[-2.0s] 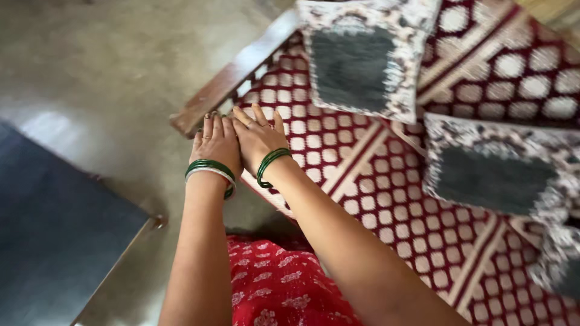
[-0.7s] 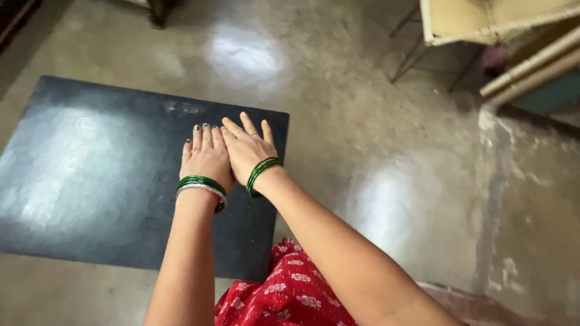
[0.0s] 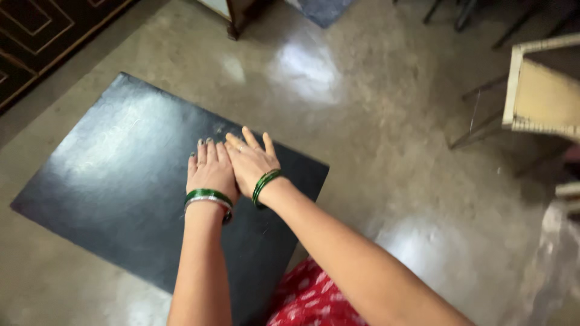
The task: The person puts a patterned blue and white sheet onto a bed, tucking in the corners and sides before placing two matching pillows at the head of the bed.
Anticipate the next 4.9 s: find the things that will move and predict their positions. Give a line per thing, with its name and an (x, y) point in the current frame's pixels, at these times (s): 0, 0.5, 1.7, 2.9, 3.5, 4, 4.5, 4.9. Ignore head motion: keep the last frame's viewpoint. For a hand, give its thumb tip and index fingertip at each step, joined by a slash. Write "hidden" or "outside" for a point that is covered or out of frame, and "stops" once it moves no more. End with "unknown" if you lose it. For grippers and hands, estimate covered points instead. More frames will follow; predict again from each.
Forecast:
black coffee table: (163, 186) (163, 186) (163, 186) (163, 186) outside outside outside outside
left hand: (230, 171)/(217, 138) (225, 90)/(207, 61) (128, 1)/outside (72, 56)/(20, 73) (48, 81)/(4, 87) (7, 90)/outside outside outside
right hand: (236, 164)/(226, 143) (230, 83)/(216, 60) outside (65, 50)/(23, 64) (29, 66)/outside outside outside outside

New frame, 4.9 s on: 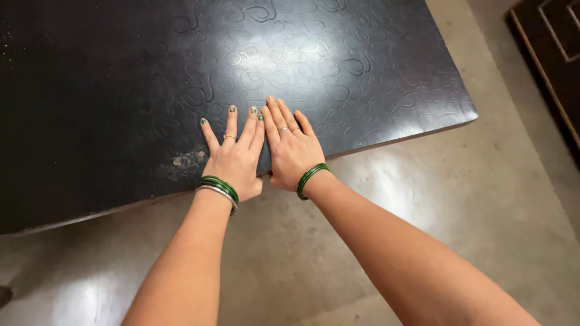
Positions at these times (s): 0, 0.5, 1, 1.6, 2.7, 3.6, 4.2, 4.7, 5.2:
black coffee table: (217, 77) (217, 51) (213, 53) (215, 70) (145, 29) hidden hidden hidden hidden
left hand: (252, 179)/(260, 119) (235, 132)/(242, 71) (241, 134)/(245, 73) (244, 155)/(246, 99) (221, 147)/(207, 86) (52, 84)/outside unknown
right hand: (275, 169)/(267, 107) (253, 120)/(251, 58) (260, 121)/(253, 60) (262, 147)/(255, 84) (232, 134)/(217, 82) (37, 79)/outside unknown

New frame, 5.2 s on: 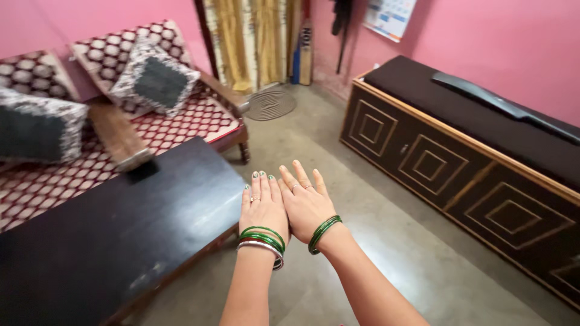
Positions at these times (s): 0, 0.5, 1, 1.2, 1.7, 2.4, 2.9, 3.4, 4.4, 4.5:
black cricket bat: (503, 106) (503, 106) (503, 106) (503, 106) (503, 106) (503, 106) (503, 106) (503, 106) (393, 96) (392, 94)
left hand: (279, 208)/(269, 176) (317, 138)/(315, 115) (343, 115)/(349, 93) (351, 112)/(357, 90) (369, 103)/(378, 84) (404, 100)/(413, 88) (429, 109)/(434, 100) (431, 115)/(436, 108) (413, 122)/(417, 120) (412, 120)/(417, 118)
right hand: (288, 208)/(280, 179) (325, 136)/(323, 116) (351, 111)/(354, 97) (358, 106)/(363, 93) (376, 99)/(383, 87) (410, 100)/(417, 91) (434, 110)/(438, 102) (434, 117)/(438, 113) (418, 125)/(412, 127) (418, 121)/(413, 123)

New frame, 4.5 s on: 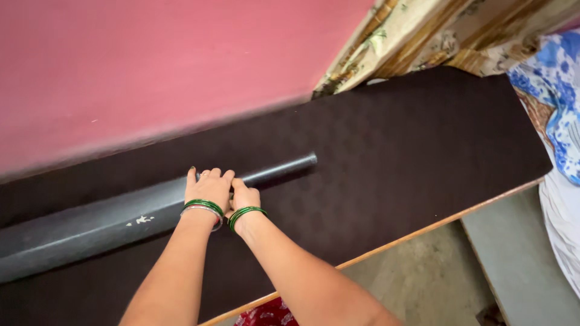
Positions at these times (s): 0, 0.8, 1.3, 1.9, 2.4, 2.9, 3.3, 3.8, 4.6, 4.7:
black cricket bat: (136, 217) outside outside hidden hidden hidden hidden hidden hidden hidden
left hand: (226, 195)/(229, 177) outside outside outside unknown
right hand: (234, 177)/(228, 183) outside outside outside unknown

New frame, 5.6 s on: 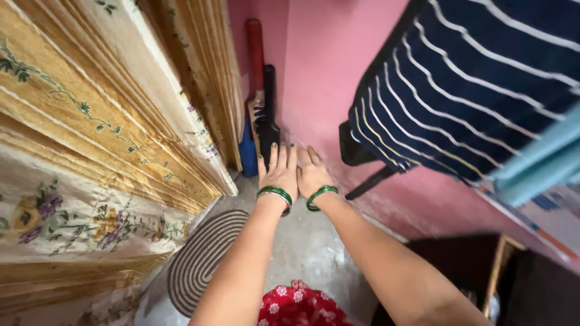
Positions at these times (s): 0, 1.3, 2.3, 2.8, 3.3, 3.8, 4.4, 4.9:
left hand: (294, 171)/(292, 145) (410, 217)/(427, 192) outside outside outside outside outside outside
right hand: (298, 168)/(302, 147) (425, 218)/(434, 199) outside outside outside outside outside outside

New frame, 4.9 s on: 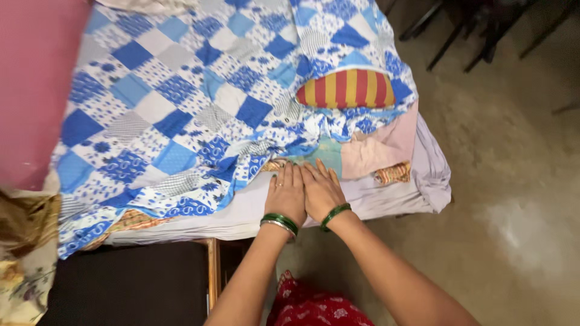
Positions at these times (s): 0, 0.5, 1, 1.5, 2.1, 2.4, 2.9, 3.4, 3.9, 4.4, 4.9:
pink and teal patchwork quilt: (358, 154) (358, 154) (353, 147) (354, 149) (360, 149) (360, 155) (362, 175) (369, 167) (360, 173) (353, 170) (346, 165)
left hand: (300, 196)/(295, 164) (307, 176)/(306, 160) (300, 158)/(294, 163) (302, 147)/(304, 142) (317, 162)/(327, 158) (336, 175)/(337, 171) (330, 203)/(333, 203) (331, 196)/(334, 197) (329, 198)/(331, 200) (316, 200)/(317, 196) (246, 213)/(251, 204)
right hand: (307, 187)/(301, 167) (315, 170)/(314, 158) (339, 163)/(340, 165) (342, 179)/(345, 180) (391, 156)/(375, 149) (414, 163)/(405, 155) (436, 188)/(425, 184) (441, 187)/(447, 182) (423, 196)/(435, 203) (389, 198)/(377, 200) (298, 206)/(298, 208)

